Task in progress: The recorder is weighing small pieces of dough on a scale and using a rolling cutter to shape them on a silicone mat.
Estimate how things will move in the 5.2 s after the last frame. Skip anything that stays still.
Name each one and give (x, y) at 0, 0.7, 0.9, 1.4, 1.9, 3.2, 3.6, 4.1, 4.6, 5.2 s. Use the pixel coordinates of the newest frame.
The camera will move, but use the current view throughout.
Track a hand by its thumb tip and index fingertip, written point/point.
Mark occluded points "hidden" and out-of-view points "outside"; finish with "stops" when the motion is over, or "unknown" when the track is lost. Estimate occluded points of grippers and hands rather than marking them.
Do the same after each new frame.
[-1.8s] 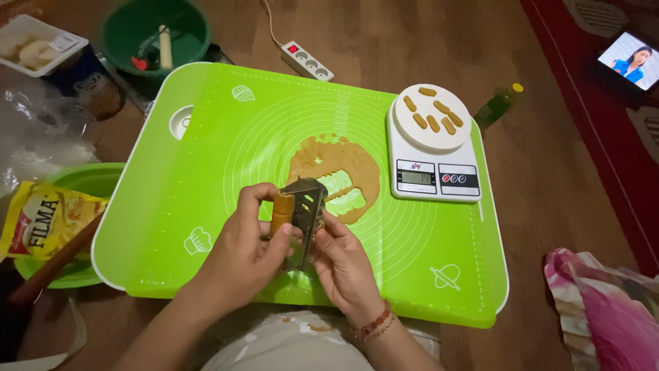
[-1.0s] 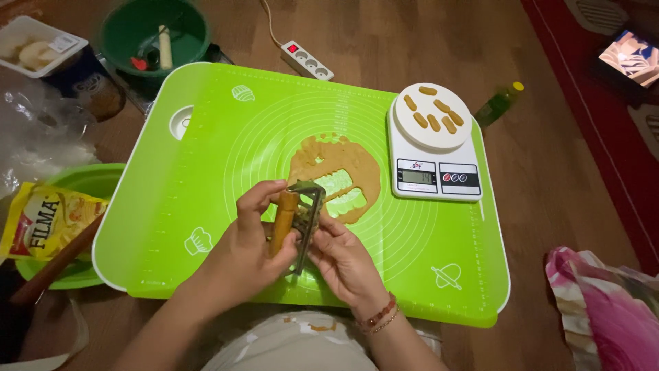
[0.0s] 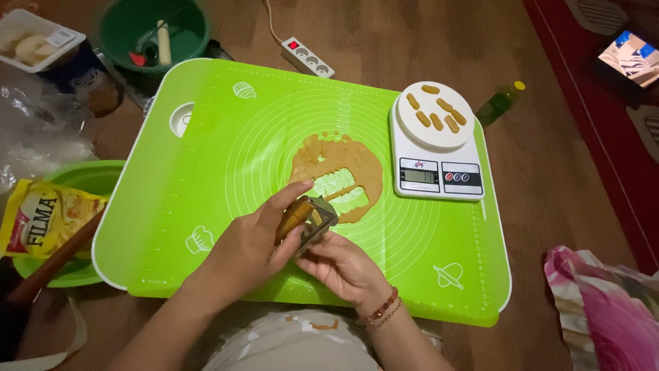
metal dough cutter with wooden handle: (306, 222) (293, 213) (288, 210) (285, 208) (240, 141) (246, 154) (288, 166) (367, 156) stops
small lump of dough scraps: hidden (306, 237) (301, 238) (299, 241) (318, 224) (319, 199) stops
left hand: (300, 235)/(301, 179) (292, 217)/(279, 169) (286, 211)/(269, 167) (283, 208)/(266, 168) (234, 121)/(223, 100) (243, 134)/(240, 116) (297, 150)/(293, 138) (374, 169)/(392, 169) (376, 169)/(387, 168) (375, 170)/(380, 168)
right hand: (313, 242)/(301, 229) (310, 238)/(299, 219) (313, 235)/(298, 221) (308, 238)/(300, 229) (322, 227)/(312, 219) (339, 168)/(346, 138) (432, 177)/(428, 171) (425, 226)/(422, 220) (424, 225)/(422, 219) (420, 224)/(419, 218)

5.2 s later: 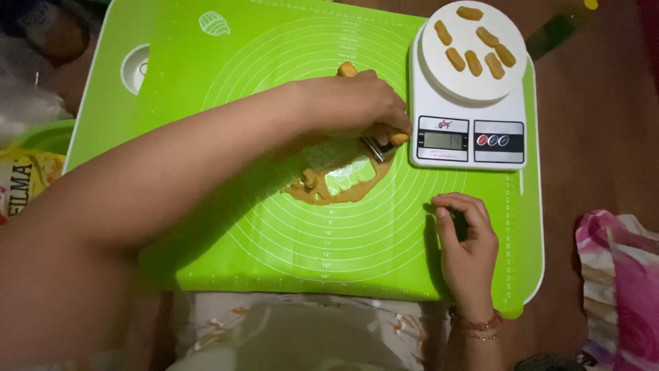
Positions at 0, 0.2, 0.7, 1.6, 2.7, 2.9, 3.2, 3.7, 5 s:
metal dough cutter with wooden handle: (376, 126) (374, 126) (364, 111) (363, 107) (363, 104) (364, 94) (269, 46) (238, 154) (204, 199)
small oblong dough piece: hidden hidden hidden hidden hidden hidden (290, 67) (262, 131) (270, 171)
small oblong dough piece: hidden hidden hidden hidden hidden hidden (296, 47) (264, 109) (240, 153)
small oblong dough piece: hidden hidden hidden hidden hidden hidden (304, 25) (267, 84) (244, 131)
left hand: (385, 142)/(393, 139) (378, 140)/(397, 141) (408, 152)/(397, 136) (402, 142)/(381, 128) (397, 127)/(377, 118) (404, 100)/(385, 93) outside/(294, 21) (204, 68)/(258, 87) (178, 118)/(199, 160)
right hand: (441, 211)/(440, 204) (439, 213)/(438, 204) (442, 215)/(440, 206) (446, 215)/(443, 206) (447, 216)/(445, 206) (447, 220)/(445, 210) (447, 221)/(446, 212) (398, 222)/(397, 208) (286, 174)/(282, 163)

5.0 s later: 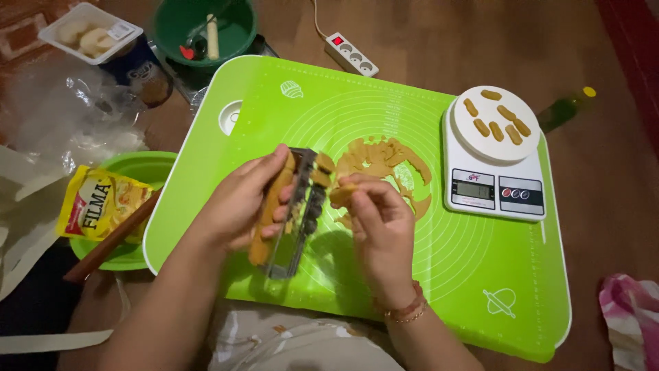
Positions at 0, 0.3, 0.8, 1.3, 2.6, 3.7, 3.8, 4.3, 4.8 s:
metal dough cutter with wooden handle: (289, 211) (267, 185) (263, 178) (265, 179) stops
small oblong dough piece: (343, 193) (353, 186) (351, 195) (346, 193) (351, 196) (425, 200) (465, 175) (500, 146) (500, 146)
small oblong dough piece: (325, 163) (289, 138) hidden hidden hidden hidden hidden hidden hidden
left hand: (282, 151)/(290, 182) (255, 132)/(266, 158) (261, 137)/(273, 149) (263, 139)/(274, 152) (266, 138)/(277, 152) (264, 140)/(275, 153) (263, 141)/(274, 154) (266, 142)/(277, 157) (262, 141)/(279, 149)
right hand: (355, 195)/(351, 187) (384, 179)/(363, 175) (373, 185)/(351, 173) (363, 192)/(348, 177) (380, 188)/(353, 175) (440, 207)/(421, 190) (481, 174)/(470, 160) (522, 157)/(529, 132) (599, 175)/(611, 159)

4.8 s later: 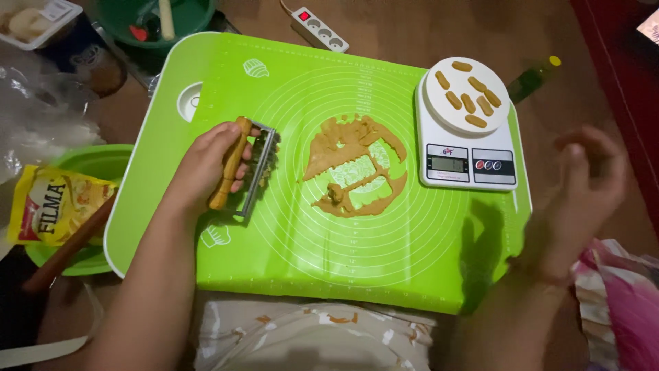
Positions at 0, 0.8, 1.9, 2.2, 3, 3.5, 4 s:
metal dough cutter with wooden handle: (243, 169) (262, 177) (238, 181) (239, 177) (237, 167) stops
small oblong dough piece: hidden hidden (278, 152) (294, 157) (323, 175) (327, 175) (327, 170)
small oblong dough piece: hidden hidden (284, 143) (280, 138) (273, 124) stops
left hand: (234, 127)/(253, 135) (257, 138)/(277, 141) (239, 127)/(248, 156) (234, 127)/(241, 153) (226, 119)/(250, 125) stops
right hand: (570, 148)/(581, 131) (307, 171)/(303, 148) (280, 167)/(288, 153) (298, 163)/(302, 153) (335, 158)/(318, 152) (339, 160)/(326, 153) (358, 155)/(329, 144)

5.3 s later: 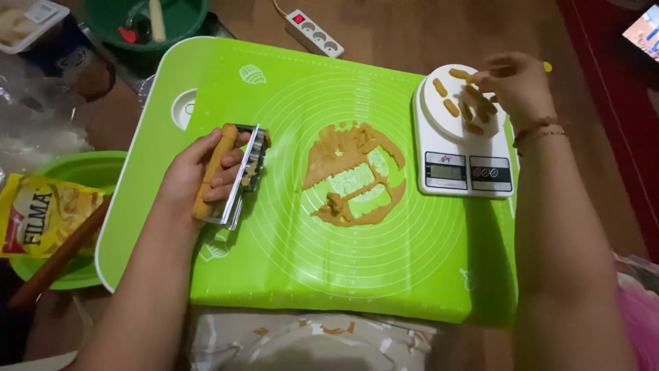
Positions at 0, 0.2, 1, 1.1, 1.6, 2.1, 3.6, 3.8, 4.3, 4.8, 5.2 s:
metal dough cutter with wooden handle: (230, 175) (232, 176) (232, 174) (232, 171) (255, 186) (236, 180) (253, 179) (262, 184) (298, 191) stops
small oblong dough piece: (473, 78) (468, 81) (463, 92) stops
small oblong dough piece: (268, 139) (270, 140) (270, 138) (269, 137) (274, 139) (279, 142) (328, 162) (332, 165) (353, 176) (413, 156) (451, 123)
left hand: (217, 131)/(246, 138) (219, 132)/(246, 140) (218, 129)/(246, 137) (216, 128)/(246, 135) (246, 136)/(269, 160) (228, 126)/(261, 139) (264, 157)/(268, 158) (260, 151)/(257, 131) (340, 241)/(331, 165) (282, 220)/(270, 160) (222, 209)/(215, 176)
right hand: (479, 78)/(487, 59) (473, 78)/(476, 67) (555, 75)/(555, 68) (586, 126)/(582, 115) (319, 177)/(314, 161) (300, 172)/(306, 139) (343, 164)/(338, 145) (348, 174)/(338, 152) (356, 202)/(364, 162) (431, 152)/(426, 132) (491, 85)/(503, 73)

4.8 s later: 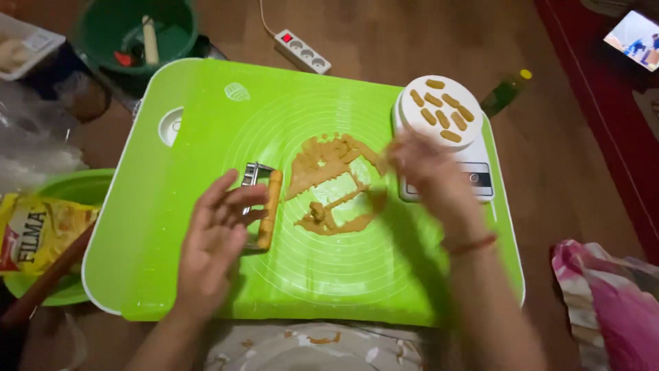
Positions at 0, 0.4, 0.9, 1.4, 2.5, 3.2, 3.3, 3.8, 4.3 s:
metal dough cutter with wooden handle: (262, 206) (262, 206) (256, 193) (233, 154) (164, 123) (174, 129) stops
flat sheet of brown dough: (334, 179) (334, 179) (334, 179) (334, 179) (328, 166) (323, 170) (320, 170) (323, 168) (320, 180)
small oblong dough piece: (385, 161) (422, 126) (465, 87) stops
left hand: (246, 229)/(236, 172) (196, 221)/(190, 190) (248, 194)/(239, 168) (217, 149)/(210, 117) (170, 105)/(187, 91) (179, 113)/(193, 104) (180, 111)/(194, 103) (183, 111)/(196, 109) (184, 110)/(198, 108)
right hand: (401, 156)/(396, 137) (467, 87)/(477, 74) (519, 187)/(515, 185) (398, 269)/(407, 245) (353, 150)/(361, 128) (335, 150)/(339, 146) (338, 152)/(340, 148) (332, 136)/(334, 128) (304, 174)/(305, 163)

